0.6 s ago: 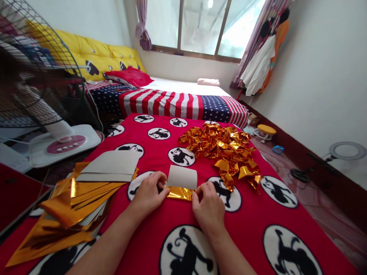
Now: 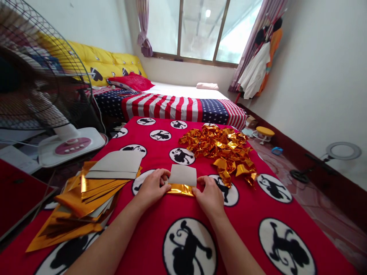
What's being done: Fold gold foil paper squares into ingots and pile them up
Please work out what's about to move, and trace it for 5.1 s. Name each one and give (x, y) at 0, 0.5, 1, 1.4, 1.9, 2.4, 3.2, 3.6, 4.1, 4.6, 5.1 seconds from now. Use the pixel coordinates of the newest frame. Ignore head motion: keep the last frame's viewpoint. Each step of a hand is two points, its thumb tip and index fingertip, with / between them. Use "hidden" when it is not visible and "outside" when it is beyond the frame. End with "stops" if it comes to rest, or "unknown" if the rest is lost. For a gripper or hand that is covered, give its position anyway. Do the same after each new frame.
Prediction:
gold foil paper sheet with grey back: (182, 180) (183, 181) (185, 174) (188, 175) (187, 173) (183, 173) (183, 171) (184, 171) (183, 172) (183, 177) (181, 175)
left hand: (170, 186)/(171, 176) (169, 186)/(169, 184) (174, 180)/(169, 181) (175, 180)/(170, 181) (182, 182)/(179, 175) (182, 182)/(182, 179) (179, 179)/(179, 177) (179, 179)/(180, 176) (178, 179)/(179, 180) (175, 182)/(172, 185) (174, 181)/(170, 173)
right hand: (196, 187)/(198, 182) (196, 188)/(197, 188) (193, 180)/(196, 180) (189, 182)/(194, 173) (189, 182)/(196, 172) (189, 181)/(193, 176) (193, 179)/(192, 183) (192, 179)/(192, 183) (191, 180)/(191, 186) (190, 184)/(191, 190) (190, 183)/(191, 187)

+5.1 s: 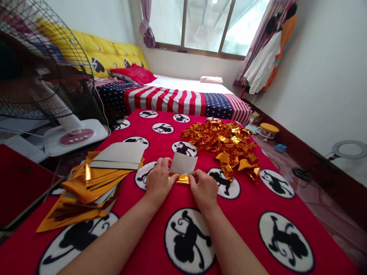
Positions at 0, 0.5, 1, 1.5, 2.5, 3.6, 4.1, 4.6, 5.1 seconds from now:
gold foil paper sheet with grey back: (183, 167) (184, 169) (188, 170) (183, 169) (183, 170) (186, 168) (189, 169) (171, 152) (180, 190)
left hand: (176, 173)/(173, 165) (178, 178)/(183, 178) (177, 178)/(180, 179) (178, 179)/(183, 174) (177, 180)/(176, 163) (174, 167)/(170, 162) (179, 176)/(179, 168) (165, 156)/(165, 156) (180, 168)/(175, 158)
right hand: (192, 175)/(193, 179) (194, 175)/(199, 174) (159, 190)/(176, 163) (168, 200)/(186, 174) (178, 197)/(191, 175) (194, 178)/(202, 166) (201, 175)/(205, 169) (204, 174)/(204, 165) (198, 176)/(202, 169)

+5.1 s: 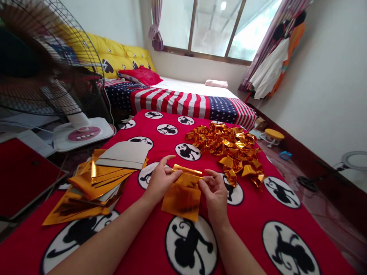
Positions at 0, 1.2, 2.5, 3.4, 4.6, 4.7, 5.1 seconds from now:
gold foil paper sheet with grey back: (183, 192) (185, 190) (188, 181) (189, 184) stops
left hand: (183, 170)/(179, 160) (186, 181)/(188, 173) (187, 178)/(185, 178) (185, 176)/(183, 170) (188, 181)/(188, 177) stops
right hand: (201, 179)/(205, 173) (193, 184)/(194, 177) (197, 181)/(200, 182) (201, 180)/(204, 177) (196, 183)/(200, 177) stops

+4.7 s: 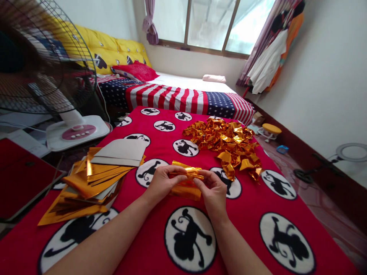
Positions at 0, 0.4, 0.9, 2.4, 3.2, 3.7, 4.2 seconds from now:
gold foil paper sheet with grey back: (187, 180) (186, 181) (187, 181) (187, 182) (188, 184) (190, 187) (189, 188)
right hand: (195, 178)/(198, 173) (196, 178)/(198, 171) (197, 176)/(198, 177) (201, 176)/(203, 170) (206, 175)/(214, 170) (207, 174)/(218, 173) (207, 174)/(217, 174)

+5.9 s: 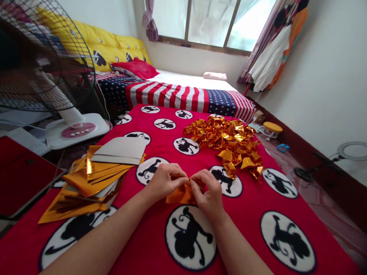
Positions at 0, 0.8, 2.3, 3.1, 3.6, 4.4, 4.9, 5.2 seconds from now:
gold foil paper sheet with grey back: (182, 193) (180, 189) (179, 189) (182, 188) (193, 186) (173, 181) (183, 187) (191, 184)
left hand: (189, 179)/(189, 181) (184, 176)/(183, 178) (174, 173)/(177, 174) (178, 176)/(185, 179) (178, 176)/(182, 182) (209, 206)/(209, 175) (178, 176)/(180, 161) (176, 176)/(179, 162)
right hand: (193, 181)/(192, 184) (195, 180)/(195, 181) (194, 178)/(193, 181) (197, 177)/(196, 178) (155, 202)/(179, 171) (180, 204)/(186, 178) (177, 202)/(192, 177) (156, 209)/(176, 175)

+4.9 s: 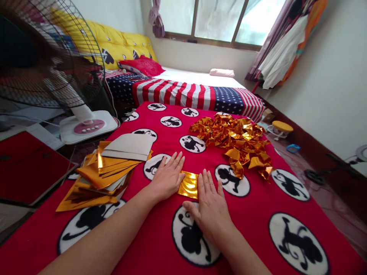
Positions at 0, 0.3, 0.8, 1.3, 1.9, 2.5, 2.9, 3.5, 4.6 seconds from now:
gold foil paper sheet with grey back: (189, 185) (197, 182) (192, 185) (189, 184) (190, 180) (194, 168) (194, 157) (189, 160) (196, 159)
left hand: (185, 173)/(186, 159) (182, 173)/(186, 160) (185, 173)/(187, 160) (188, 171)/(187, 172) (184, 166)/(183, 169) (179, 156)/(179, 161) (180, 155)/(184, 164) (185, 163)/(184, 158) (189, 169)/(190, 161)
right hand: (183, 199)/(198, 175) (163, 204)/(183, 173) (200, 182)/(201, 174) (191, 172)/(193, 175) (199, 170)/(197, 172) (210, 163)/(208, 167) (209, 164)/(206, 161) (204, 167)/(203, 161) (204, 164)/(206, 163)

